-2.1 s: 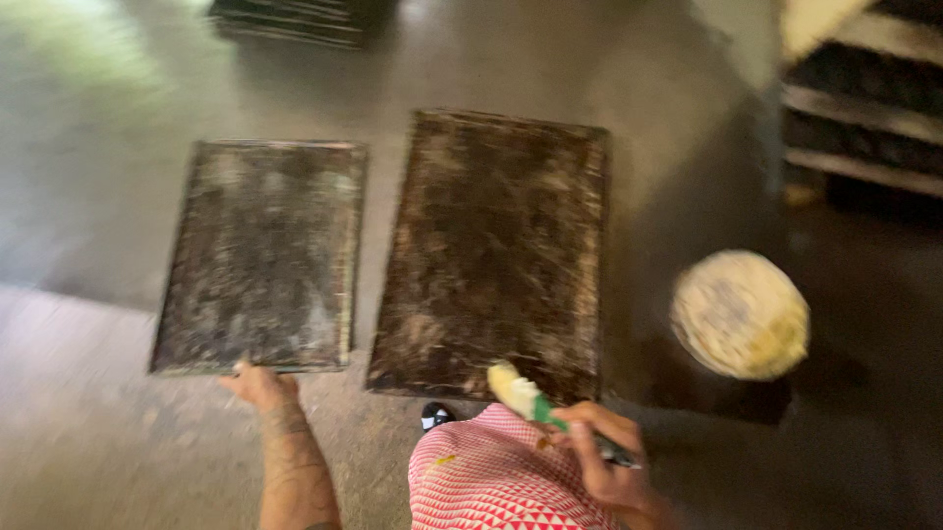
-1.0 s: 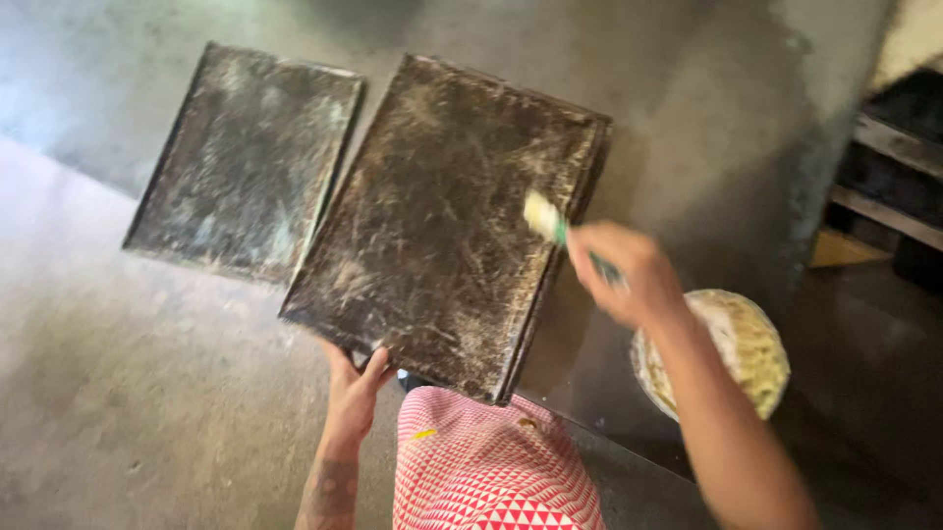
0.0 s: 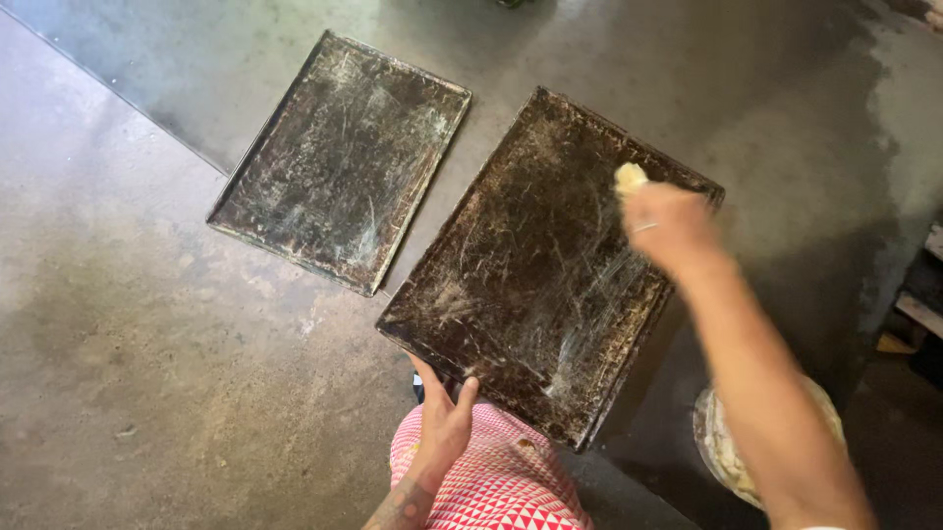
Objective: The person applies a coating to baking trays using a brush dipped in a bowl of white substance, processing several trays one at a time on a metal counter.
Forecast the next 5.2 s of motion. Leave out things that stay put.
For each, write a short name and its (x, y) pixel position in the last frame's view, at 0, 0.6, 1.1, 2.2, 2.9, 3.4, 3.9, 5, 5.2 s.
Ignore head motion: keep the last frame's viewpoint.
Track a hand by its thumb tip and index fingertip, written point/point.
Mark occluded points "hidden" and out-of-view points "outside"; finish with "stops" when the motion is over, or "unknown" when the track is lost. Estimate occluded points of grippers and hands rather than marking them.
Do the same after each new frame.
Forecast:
green-handled brush: (637, 191) (452, 308) (453, 274) (675, 380) (526, 422) (777, 450) (769, 361) (670, 220) (484, 382)
dark metal baking tray: (548, 265) (550, 264) (562, 265) (405, 244) (354, 161) (348, 168) stops
dark metal baking tray: hidden hidden hidden (603, 270) (603, 270) (665, 305) (707, 317) (578, 287) (568, 272)
left hand: (473, 380)/(409, 342) (474, 387)/(415, 349) (477, 384)/(416, 347) (307, 323)/(282, 307) (278, 234)/(275, 232) (472, 382)/(426, 358) (495, 387)/(465, 352) (478, 396)/(435, 361) (483, 396)/(447, 354)
right hand: (616, 217)/(615, 230) (468, 325)/(476, 327) (467, 313)/(466, 300) (731, 409)/(697, 387) (554, 445)/(546, 429) (809, 462)/(800, 458) (797, 382)/(794, 368) (637, 256)/(636, 267) (511, 384)/(517, 384)

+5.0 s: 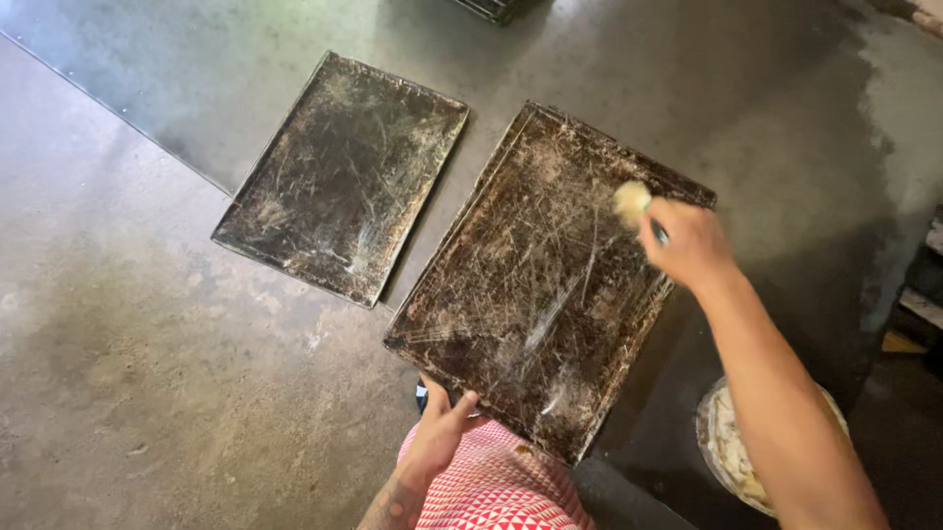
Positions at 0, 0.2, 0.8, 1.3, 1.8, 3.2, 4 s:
green-handled brush: (645, 215) (473, 377) (441, 359) (445, 380) (537, 418) (562, 462) (811, 446)
dark metal baking tray: (548, 280) (544, 269) (550, 278) (551, 271) (576, 272) (348, 183) (348, 187)
dark metal baking tray: hidden hidden hidden hidden hidden (574, 285) (591, 299)
left hand: (472, 393)/(431, 361) (478, 394)/(442, 355) (493, 409)/(462, 374) (479, 403)/(439, 371) (483, 393)/(454, 359) (273, 263)/(257, 273) (482, 407)/(449, 372)
right hand: (616, 250)/(617, 262) (500, 379)/(505, 379) (474, 383)/(481, 383) (457, 419)/(450, 413) (551, 449)/(554, 445) (592, 487)/(579, 474) (815, 445)/(815, 438)

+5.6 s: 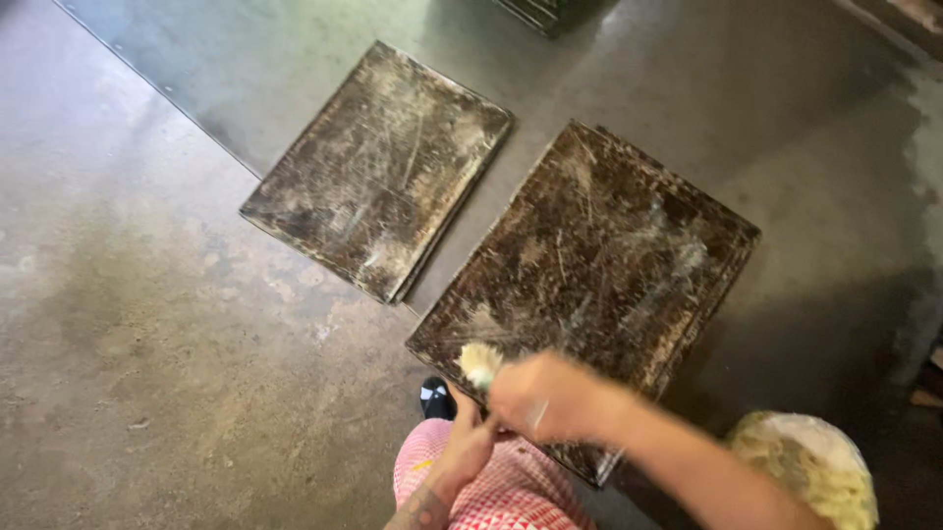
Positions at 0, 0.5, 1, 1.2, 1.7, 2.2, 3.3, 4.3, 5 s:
green-handled brush: (488, 377) (463, 339) (573, 347) (620, 401) (688, 406) (596, 374) (820, 523) (682, 351) (576, 419)
dark metal baking tray: (585, 294) (584, 290) (593, 296) (593, 307) (512, 268) (364, 201) (381, 170) stops
dark metal baking tray: hidden hidden hidden hidden (652, 321) (652, 321) (591, 289) (585, 292) (586, 297)
left hand: (502, 405)/(451, 373) (509, 402)/(481, 371) (510, 399)/(471, 363) (475, 383)/(431, 353) (371, 295)/(367, 286) (293, 270)/(280, 260) (517, 243)/(522, 209) (497, 394)/(443, 350) (494, 402)/(445, 359)
right hand: (521, 376)/(526, 375) (481, 374)/(479, 363) (573, 375)/(579, 379) (635, 416)/(625, 412) (739, 424)/(711, 408) (635, 392)/(615, 383) outside (695, 389)/(707, 391) (611, 432)/(612, 428)

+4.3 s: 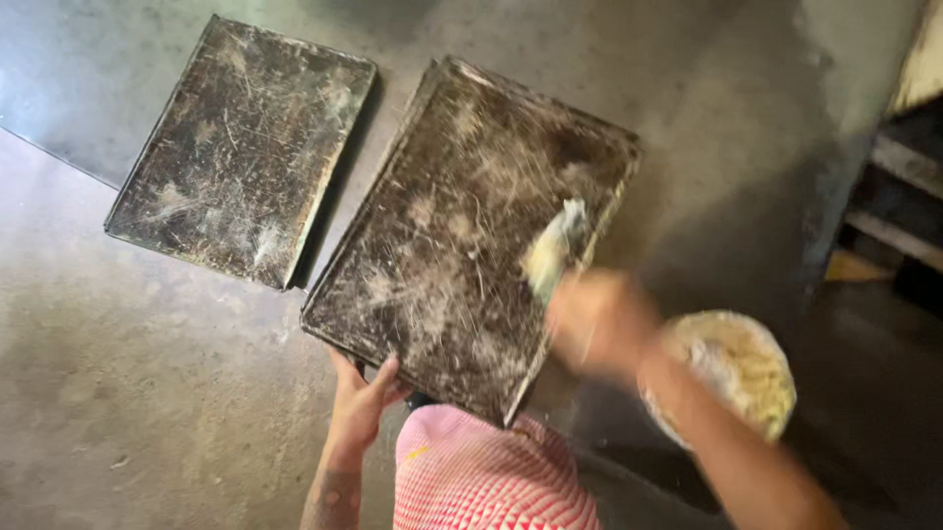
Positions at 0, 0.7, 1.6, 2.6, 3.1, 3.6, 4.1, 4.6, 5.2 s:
green-handled brush: (547, 283) (458, 372) (371, 233) (543, 282) (638, 372) (622, 352) (442, 389) (758, 424) (739, 362)
dark metal baking tray: (471, 240) (479, 245) (485, 248) (468, 245) (464, 268) (262, 243) (250, 175) (265, 152) (265, 152)
dark metal baking tray: hidden hidden hidden hidden hidden (481, 254) (481, 254) (481, 254) (510, 259)
left hand: (394, 361)/(339, 329) (397, 369)/(349, 336) (405, 374)/(355, 349) (399, 368)/(356, 330) (387, 365)/(390, 363) (209, 335)/(185, 325) (202, 262)/(190, 254) (333, 356)/(328, 341) (414, 372)/(401, 350)
right hand: (562, 319)/(576, 318) (493, 378)/(493, 374) (367, 283)/(377, 276) (535, 324)/(546, 327) (674, 388)/(651, 381) (667, 354)/(651, 334) (475, 402)/(468, 391) (785, 441)/(763, 430) (754, 376)/(745, 365)

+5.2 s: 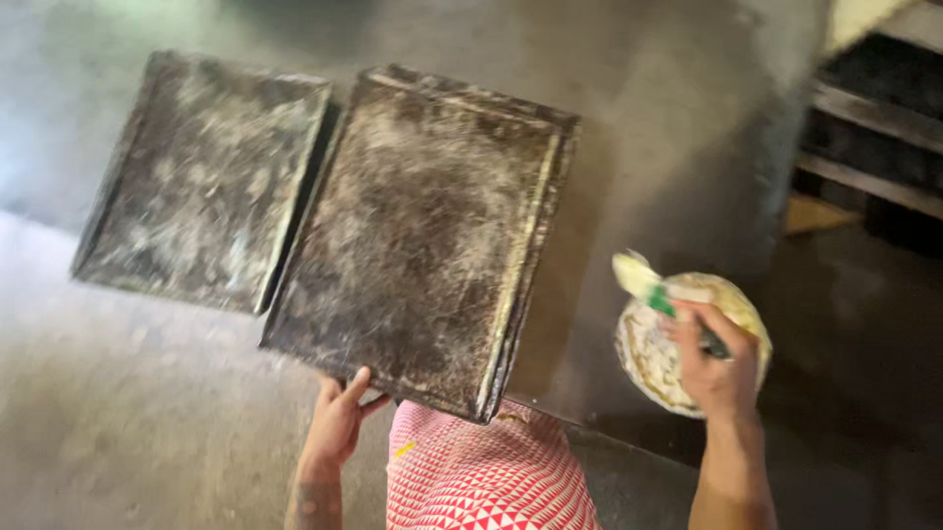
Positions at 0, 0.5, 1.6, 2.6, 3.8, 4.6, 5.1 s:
green-handled brush: (662, 302) (455, 415) (359, 289) (285, 389) (525, 281) (383, 386) (687, 336)
dark metal baking tray: (420, 243) (396, 238) (379, 253) (399, 250) (297, 278) (199, 187) (192, 196)
dark metal baking tray: hidden hidden hidden hidden (468, 154) (468, 154) (413, 255)
left hand: (364, 371)/(354, 353) (360, 375)/(332, 349) (362, 383)/(327, 353) (371, 385)/(337, 361) (227, 361)/(211, 343) (168, 285)/(147, 302) (325, 380)/(321, 365)
right hand: (676, 313)/(668, 304) (484, 386)/(492, 385) (389, 299)/(391, 301) (319, 384)/(315, 379) (587, 306)/(555, 286) (419, 389)/(409, 385) (701, 334)/(694, 337)

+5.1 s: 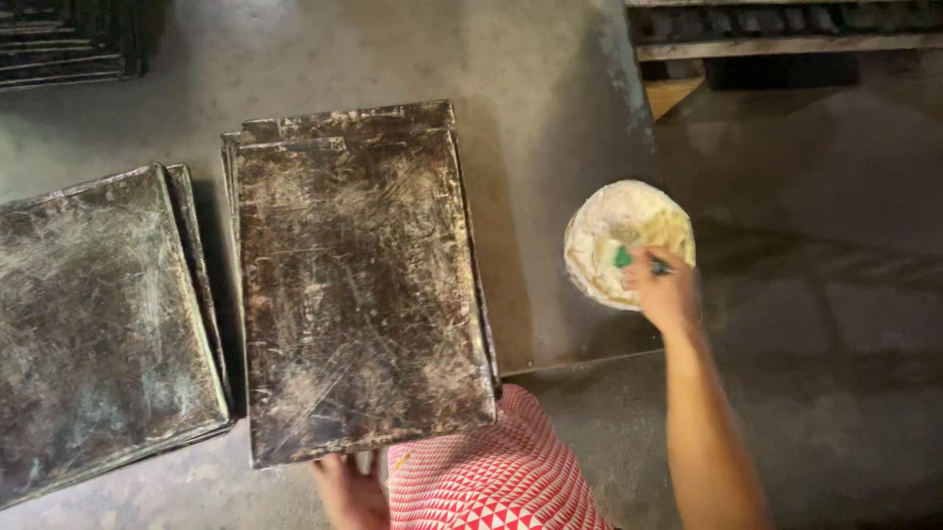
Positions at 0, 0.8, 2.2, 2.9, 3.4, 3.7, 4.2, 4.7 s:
green-handled brush: (626, 258) (439, 220) (336, 267) (252, 166) (362, 223) (388, 323) (510, 261) (432, 351)
dark metal baking tray: (362, 289) (348, 281) (341, 285) (354, 288) (346, 296) (329, 296) (309, 343) (35, 431)
left hand: (323, 450)/(311, 437) (370, 425)/(296, 435) (379, 426)/(319, 432) (385, 427)/(320, 435) (383, 427)/(321, 434) (368, 427)/(300, 433) (273, 461)/(247, 464) (104, 507)/(75, 518)
right hand: (637, 251)/(632, 256) (456, 254)/(460, 246) (350, 276)/(356, 271) (258, 197)/(274, 203) (369, 229)/(372, 228) (422, 336)/(415, 332) (563, 251)/(530, 256) (468, 335)/(456, 339)

